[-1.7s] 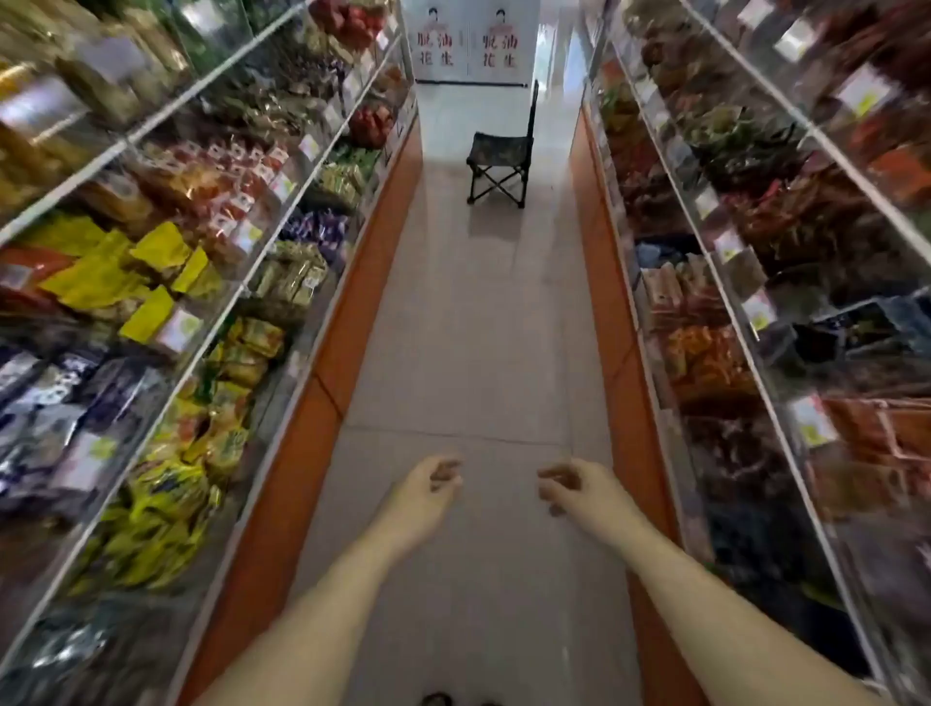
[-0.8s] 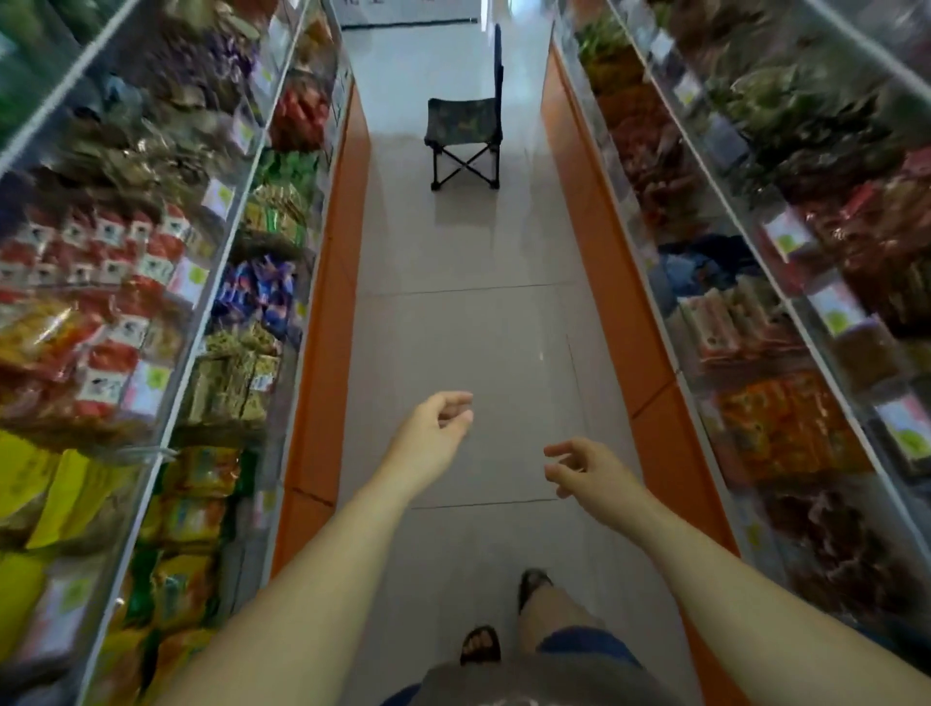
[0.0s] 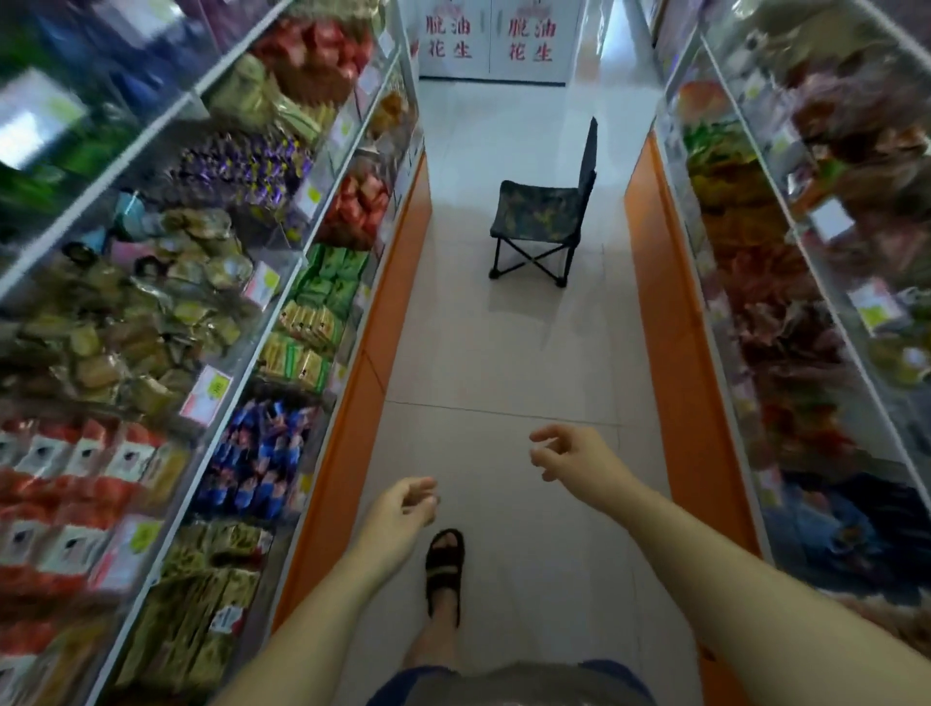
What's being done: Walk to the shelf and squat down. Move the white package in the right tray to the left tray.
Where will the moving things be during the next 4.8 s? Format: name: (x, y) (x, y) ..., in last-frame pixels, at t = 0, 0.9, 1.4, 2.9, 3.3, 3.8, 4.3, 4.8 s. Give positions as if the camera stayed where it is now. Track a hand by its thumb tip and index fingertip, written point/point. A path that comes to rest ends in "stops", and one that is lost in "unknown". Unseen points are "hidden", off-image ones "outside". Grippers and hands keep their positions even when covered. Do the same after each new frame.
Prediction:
left hand: (430, 493)/(437, 478) (502, 190)/(505, 187) (475, 134)/(478, 131) (392, 39)/(393, 35) (379, 34)/(379, 31) (409, 68)/(404, 77) (392, 139)/(384, 137) (406, 146)/(399, 141)
right hand: (531, 445)/(529, 438) (566, 192)/(565, 199) (525, 95)/(525, 99) (416, 27)/(411, 29) (393, 22)/(385, 27) (409, 55)/(409, 53) (398, 129)/(391, 131) (412, 135)/(399, 130)

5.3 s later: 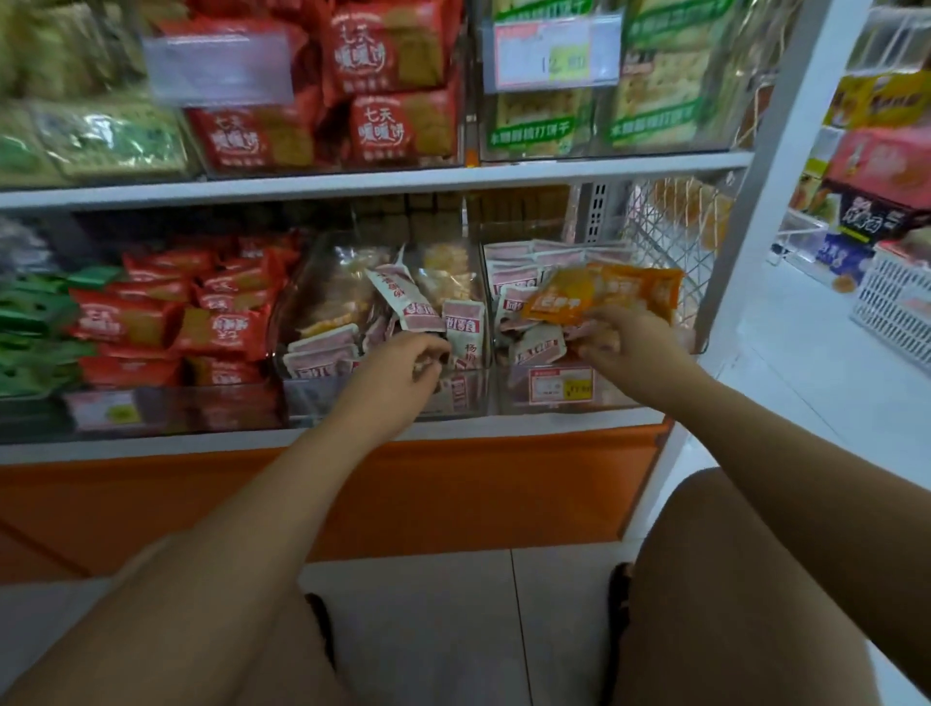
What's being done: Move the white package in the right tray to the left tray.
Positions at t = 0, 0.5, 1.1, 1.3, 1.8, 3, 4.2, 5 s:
orange dried mango packet: (564, 296) (559, 302) (457, 262) (446, 265) (443, 270) (443, 270) (443, 270) hidden
orange dried mango packet: (640, 288) (640, 288) (640, 288) (640, 288) (614, 284) (549, 240) (433, 263) (438, 259)
white dried bayberry packet: (404, 298) (404, 298) (404, 298) (404, 298) (404, 298) (404, 298) (404, 298) (425, 264)
left hand: (439, 360)/(453, 341) (433, 327)/(436, 303) (414, 312)/(408, 282) (408, 311)/(408, 282) (422, 313)/(418, 291) (435, 296)/(429, 261) (344, 308)/(354, 293) (376, 301)/(367, 252)
right hand: (582, 342)/(578, 308) (558, 310)/(569, 290) (460, 248)/(462, 226) (457, 254)/(453, 237) (618, 284)/(628, 244) (593, 217)/(598, 229) (424, 263)/(417, 243) (431, 270)/(421, 265)

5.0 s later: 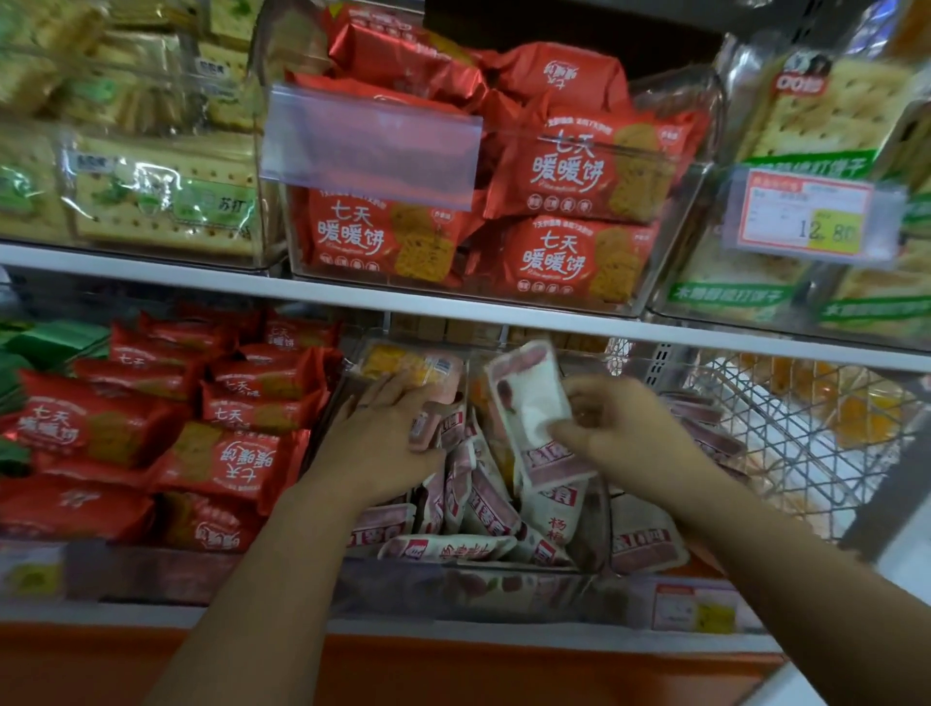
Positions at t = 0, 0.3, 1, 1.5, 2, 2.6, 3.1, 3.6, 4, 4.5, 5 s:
white dried bayberry packet: (535, 415) (661, 409) hidden hidden hidden hidden hidden hidden hidden hidden hidden
bunch of white bayberry packets: (468, 488) (468, 488) (468, 488) (447, 504) (462, 499) (484, 447) (692, 461) (727, 478) (755, 484) (727, 480) (739, 446)
orange dried mango packet: (736, 546) (736, 546) (736, 546) (736, 546) (736, 546) (736, 546) (736, 546) (736, 546) (736, 546) (722, 538) (757, 531)
left hand: (446, 440)/(439, 372) (465, 445)/(472, 414) (423, 432)/(453, 418) (412, 422)/(445, 404) (415, 427)/(448, 415) (425, 421)/(452, 395) (657, 473)/(655, 424) (749, 508)/(752, 461) (752, 521)/(787, 471) (696, 469)/(734, 469) (710, 475)/(721, 474)
right hand: (545, 426)/(533, 418) (676, 414)/(669, 396) (517, 441)/(500, 406) (410, 476)/(412, 460) (454, 472)/(437, 456) (513, 407)/(497, 412) (730, 441)/(732, 432) (755, 467)/(755, 433) (826, 545)/(807, 538) (759, 559)/(721, 528) (755, 484)/(736, 477)

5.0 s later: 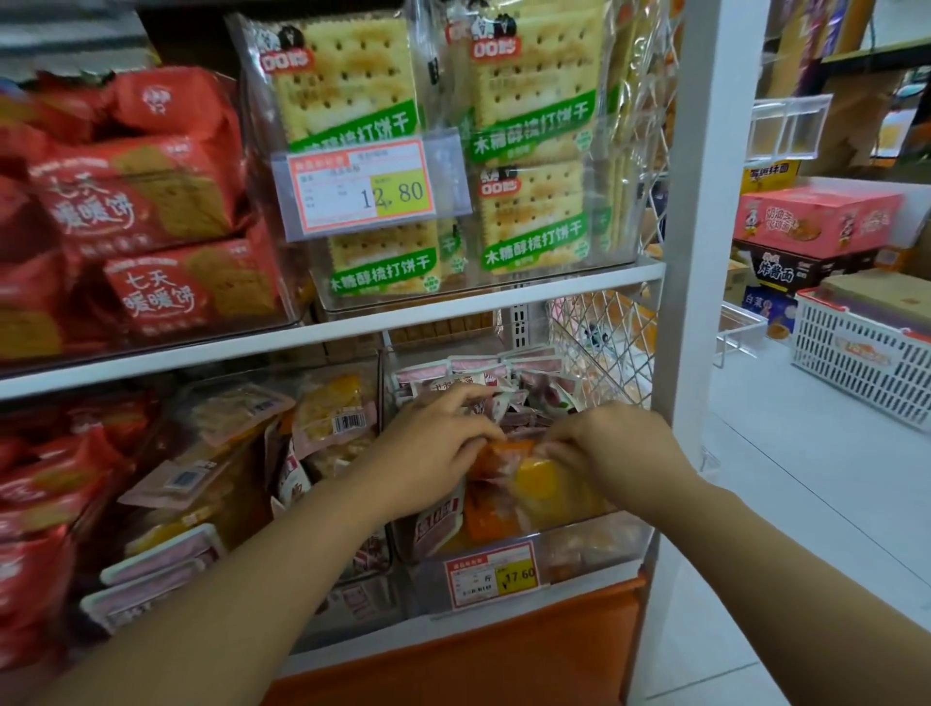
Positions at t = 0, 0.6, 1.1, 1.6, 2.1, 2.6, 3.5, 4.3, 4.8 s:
orange dried mango packet: (538, 480) (402, 427) (341, 423) (374, 425) (367, 432) (209, 409) (178, 431) stops
white dried bayberry packet: hidden hidden hidden hidden (182, 508) (19, 547) outside (7, 540) (190, 480)
bunch of white bayberry packets: hidden hidden (361, 508) (361, 508) (361, 508) (361, 508) (351, 512) (314, 498) (456, 412)
left hand: (488, 439)/(511, 432) (401, 451)/(365, 375) (243, 449)/(254, 415) (273, 415)/(261, 409) (110, 434)/(119, 470) outside outside outside (104, 446)/(132, 466)
right hand: (528, 435)/(528, 430) (421, 416)/(411, 399) (351, 430)/(354, 388) (366, 423)/(380, 383) (359, 430)/(376, 391) (204, 384)/(228, 387) (245, 545)/(252, 517) (263, 452)/(270, 496) (485, 371)/(463, 394)

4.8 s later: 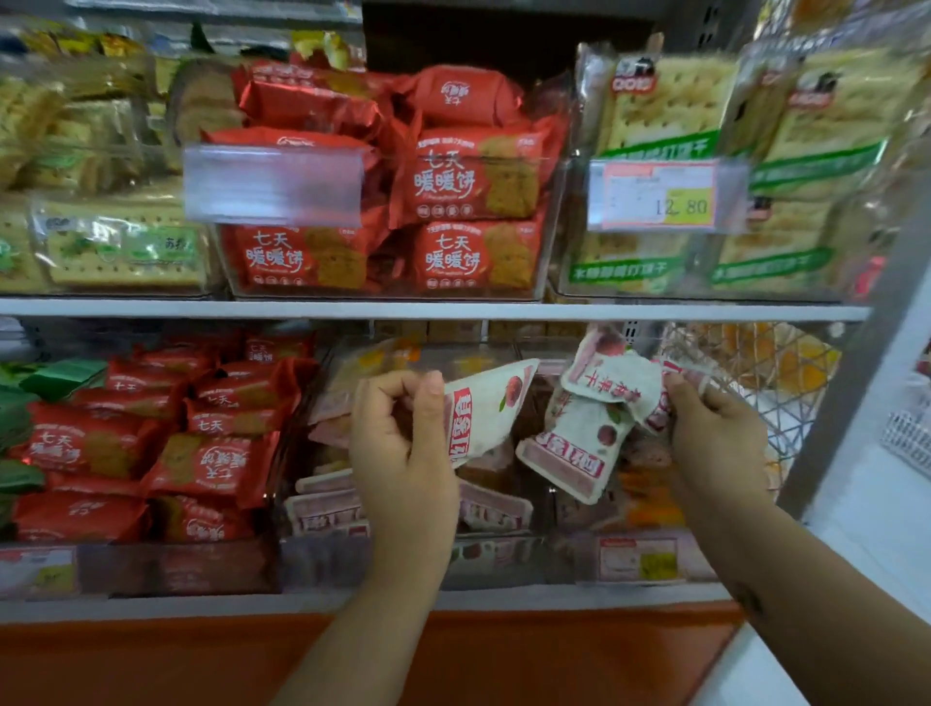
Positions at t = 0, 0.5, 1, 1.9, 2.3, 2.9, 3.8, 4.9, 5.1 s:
orange dried mango packet: (468, 364) (468, 364) (468, 364) (468, 364) (468, 364) (468, 364) (487, 454) (473, 413) (473, 413)
orange dried mango packet: (361, 371) (361, 371) (361, 371) (385, 353) (354, 363) (352, 365) (351, 391) stops
white dried bayberry packet: (487, 410) (649, 363) (610, 379) hidden hidden hidden hidden hidden hidden
bunch of white bayberry packets: (604, 408) (670, 391) (670, 403) (628, 380) hidden hidden hidden hidden hidden
white dried bayberry packet: hidden hidden hidden hidden (409, 385) (417, 395) (552, 380) (595, 378) (595, 378)
left hand: (434, 369)/(436, 390) (615, 330)/(611, 351) (617, 420)/(620, 391) (422, 409)/(446, 380) (404, 401)/(421, 381) (403, 399)/(418, 379) (483, 473)/(489, 441) (431, 422)/(459, 396) (357, 437)/(382, 412)
right hand: (675, 373)/(648, 390) (693, 390)/(690, 391) (688, 399)/(703, 406) (474, 384)/(461, 377) (424, 399)/(424, 404) (429, 379)/(429, 391) (587, 370)/(595, 343) (531, 424)/(514, 403) (436, 469)/(416, 459)

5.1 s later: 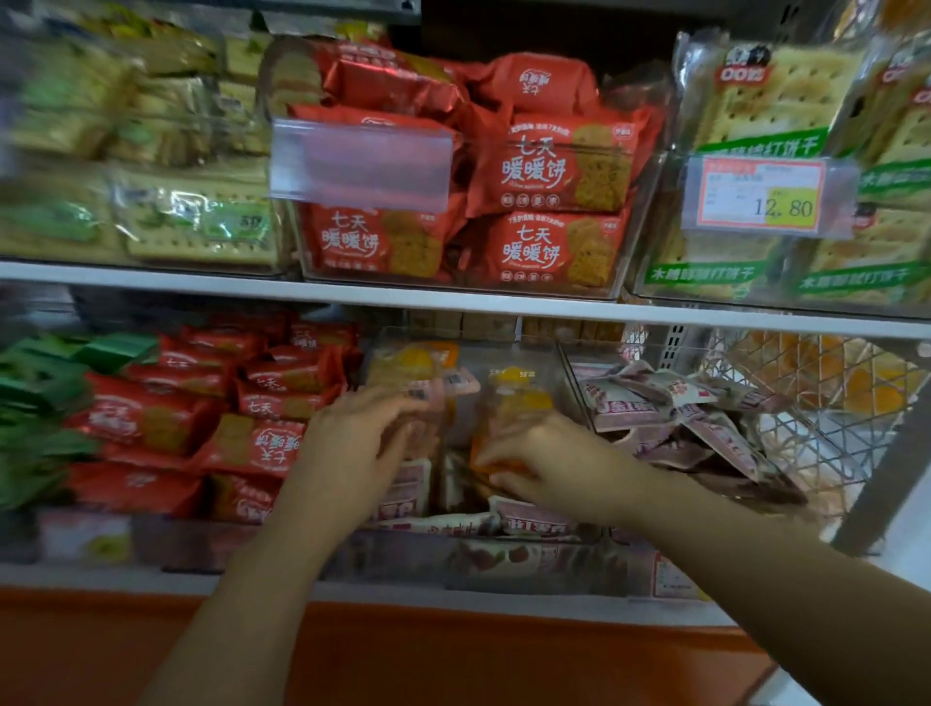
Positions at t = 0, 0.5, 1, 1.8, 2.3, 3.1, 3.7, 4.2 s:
pair of white bayberry packets: (406, 491) (406, 491) (390, 489) (362, 469) (461, 445) (691, 365) (610, 375) (615, 370)
left hand: (409, 429)/(435, 406) (389, 438)/(412, 408) (396, 462)/(405, 441) (369, 422)/(364, 432) (437, 370)/(431, 379) (594, 406)/(603, 373) (542, 410)/(557, 394) (442, 458)/(459, 450)
right hand: (487, 468)/(465, 456) (493, 442)/(461, 439) (474, 463)/(448, 440) (469, 468)/(448, 457) (473, 441)/(465, 402) (703, 401)/(717, 371) (621, 373)/(607, 352) (514, 485)/(503, 473)

